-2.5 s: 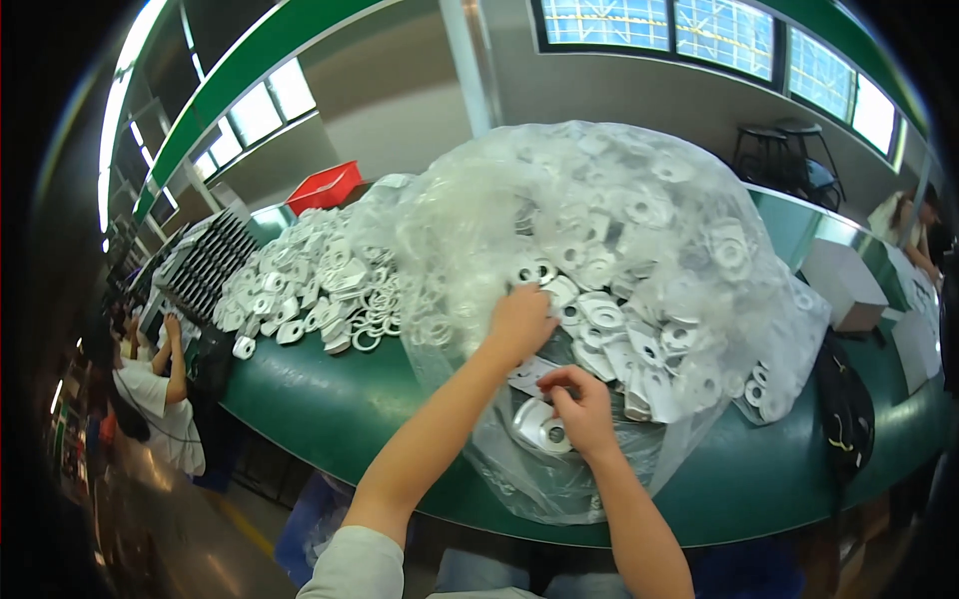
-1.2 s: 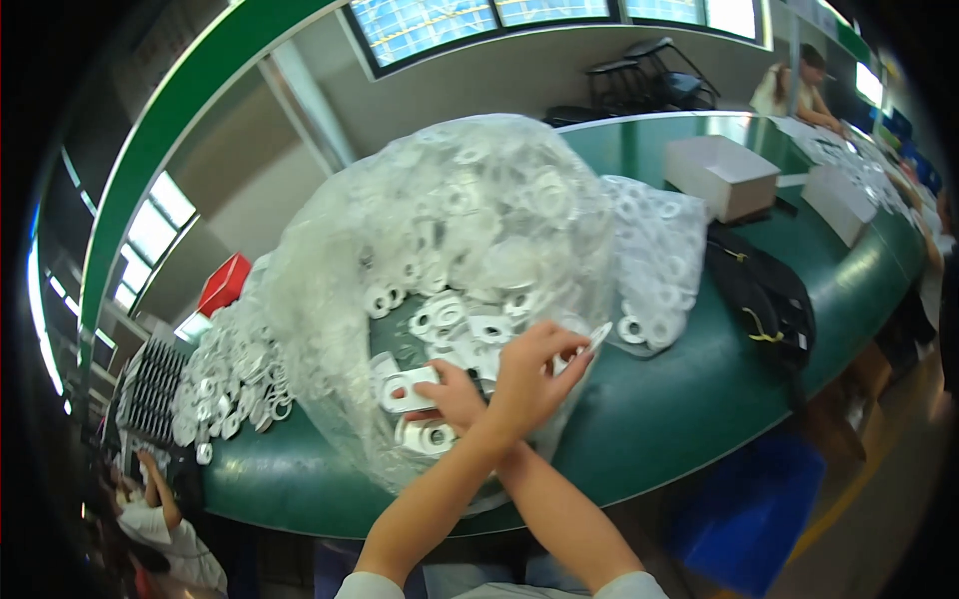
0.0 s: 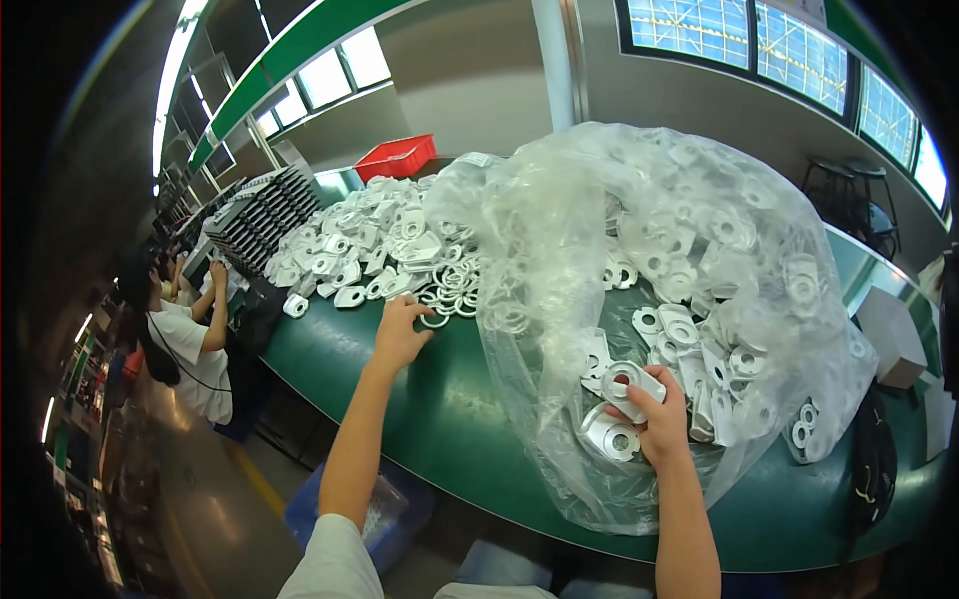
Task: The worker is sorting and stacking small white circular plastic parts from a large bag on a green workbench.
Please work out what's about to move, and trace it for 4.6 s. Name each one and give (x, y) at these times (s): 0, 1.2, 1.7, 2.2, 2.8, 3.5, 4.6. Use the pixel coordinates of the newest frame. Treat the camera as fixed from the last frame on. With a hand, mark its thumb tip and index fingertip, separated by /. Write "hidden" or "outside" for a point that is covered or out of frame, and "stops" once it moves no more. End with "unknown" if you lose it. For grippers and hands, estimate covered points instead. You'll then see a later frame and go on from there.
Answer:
white plastic plate with round hole: (631, 386) (631, 384) (635, 380) (646, 373) (651, 376) (655, 380) (637, 391)
thin white split ring: (433, 316) (513, 424) stops
thin white split ring: hidden hidden (617, 311) (635, 353) (642, 359) (639, 357) (635, 373)
small white plastic washer: (620, 379) (624, 375) (629, 367) (643, 359) (643, 362) (648, 365) (636, 378)
left hand: (428, 327)/(429, 314) (437, 288)/(440, 285) (609, 318)/(612, 312) (626, 357)/(626, 347) (627, 364)/(626, 353) (631, 363)/(632, 348) (630, 363)/(641, 352)
right hand: (631, 388)/(640, 374) (645, 375)/(638, 363) (650, 379)/(643, 358) (661, 384)/(654, 356) (652, 380)/(657, 357) (655, 380)/(665, 362) (658, 371)/(634, 380)

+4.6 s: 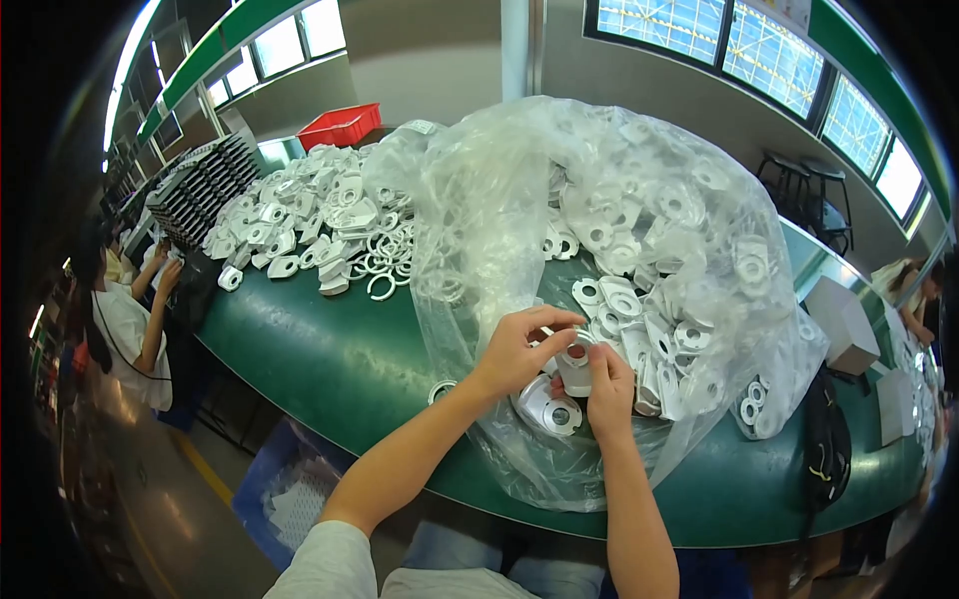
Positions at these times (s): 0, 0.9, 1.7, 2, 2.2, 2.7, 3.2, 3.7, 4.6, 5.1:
white plastic plate with round hole: (577, 364) (575, 378) (569, 360) (356, 316) (204, 275) hidden hidden hidden hidden hidden
white plastic plate with round hole: (539, 345) (539, 345) (539, 345) (539, 345) (539, 345) (559, 358) (570, 320) (570, 360) (610, 349) (587, 347)
thin white split ring: (574, 344) (572, 361) (564, 343) (346, 303) hidden hidden hidden hidden hidden hidden
left hand: (569, 335)/(580, 323) (572, 349)/(574, 339) (561, 345)/(571, 324) (342, 290)/(343, 284) (265, 231)/(258, 219) (528, 359)/(552, 338) (522, 316)/(534, 303) (591, 315)/(602, 303) (572, 318)/(576, 309) (556, 323)/(556, 308)
right hand: (598, 343)/(573, 353) (593, 349)/(575, 368) (571, 368)/(564, 346) (588, 358)/(579, 354) (574, 358)/(566, 357) (575, 358)/(564, 353) (580, 345)/(571, 343) (537, 352)/(540, 338) (563, 352)/(553, 329) (580, 365)/(566, 341)

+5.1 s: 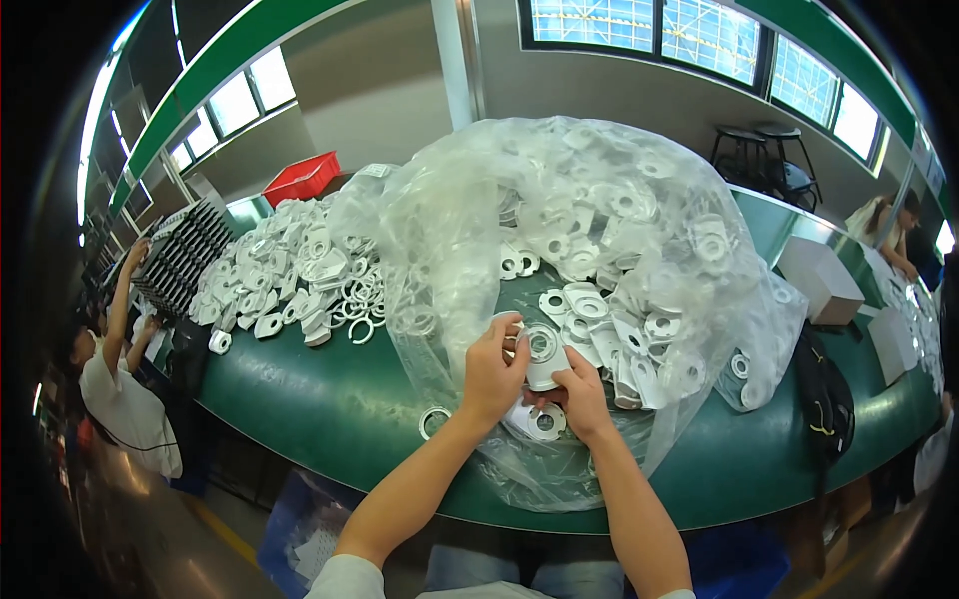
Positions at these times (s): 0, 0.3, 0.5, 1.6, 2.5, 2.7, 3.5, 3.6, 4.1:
white plastic plate with round hole: (544, 356) (535, 362) (541, 367) (540, 364) (525, 374) (524, 380) (528, 370) (536, 360) (539, 360)
thin white split ring: (436, 424) (436, 424) (436, 424) (487, 339) (517, 363) (522, 365) (514, 344) (522, 343) (539, 344)
small white plastic washer: (539, 343) (534, 349) (540, 350) (541, 351) (527, 364) (528, 363) (534, 359) (545, 347) (548, 348)
left hand: (521, 338)/(519, 324) (518, 345)/(515, 330) (461, 345)/(461, 335) (488, 315)/(494, 307) (526, 342)/(527, 341) (533, 351)/(533, 347) (518, 331)/(523, 328) (523, 336)/(528, 333) (529, 344)/(535, 343)
right hand: (552, 373)/(535, 353) (544, 360)/(535, 355) (547, 360)/(538, 359) (552, 357)/(543, 358) (559, 351)/(535, 368) (556, 354)/(533, 369) (542, 371)/(536, 361) (547, 365)/(543, 352) (549, 365)/(547, 353)

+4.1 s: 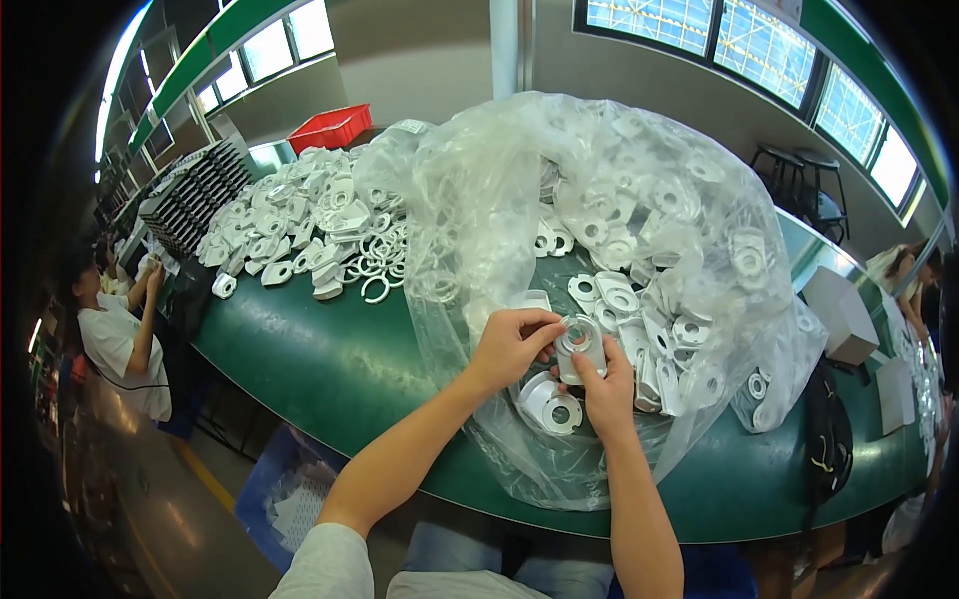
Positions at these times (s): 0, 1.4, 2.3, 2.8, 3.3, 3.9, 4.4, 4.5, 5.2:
white plastic plate with round hole: (580, 349) (567, 377) (570, 369) (572, 352) (247, 220) hidden hidden hidden hidden
white plastic plate with round hole: (532, 304) (532, 304) (532, 304) (532, 304) (532, 304) (551, 305) (589, 338) (582, 346) (595, 351)
thin white split ring: (572, 331) (566, 364) (567, 356) (556, 339) hidden hidden hidden hidden hidden
small white plastic washer: hidden hidden hidden hidden hidden hidden (773, 392) (762, 389) (589, 334)
left hand: (559, 328)/(564, 329) (563, 346)/(566, 342) (570, 351)/(586, 336) (557, 338)/(562, 320) (257, 225)/(246, 212) (529, 325)/(523, 312) (724, 384)/(729, 375) (738, 400)/(742, 395) (556, 348)/(571, 336)
right hand: (576, 353)/(575, 341) (582, 349)/(571, 367) (582, 362)/(572, 357) (587, 364)/(583, 352) (591, 341)/(567, 353) (547, 363)/(565, 323) (572, 332)/(565, 319) (565, 332)/(551, 324) (555, 352)/(564, 325)

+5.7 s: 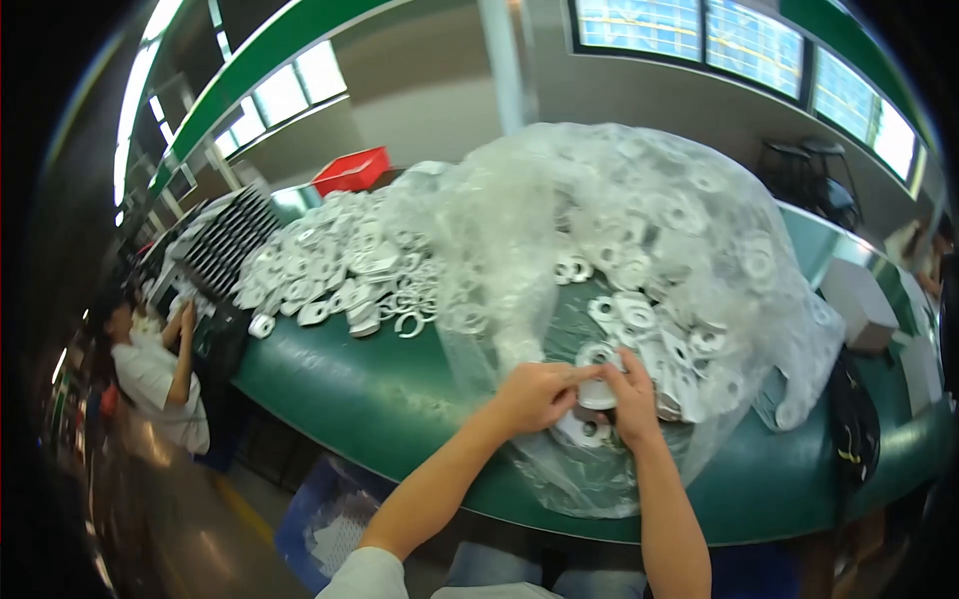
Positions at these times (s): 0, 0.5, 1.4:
thin white split ring: (409, 323) (405, 317) (588, 340)
left hand: (571, 390)/(600, 367) (410, 331)/(406, 326) (577, 345)/(581, 332)

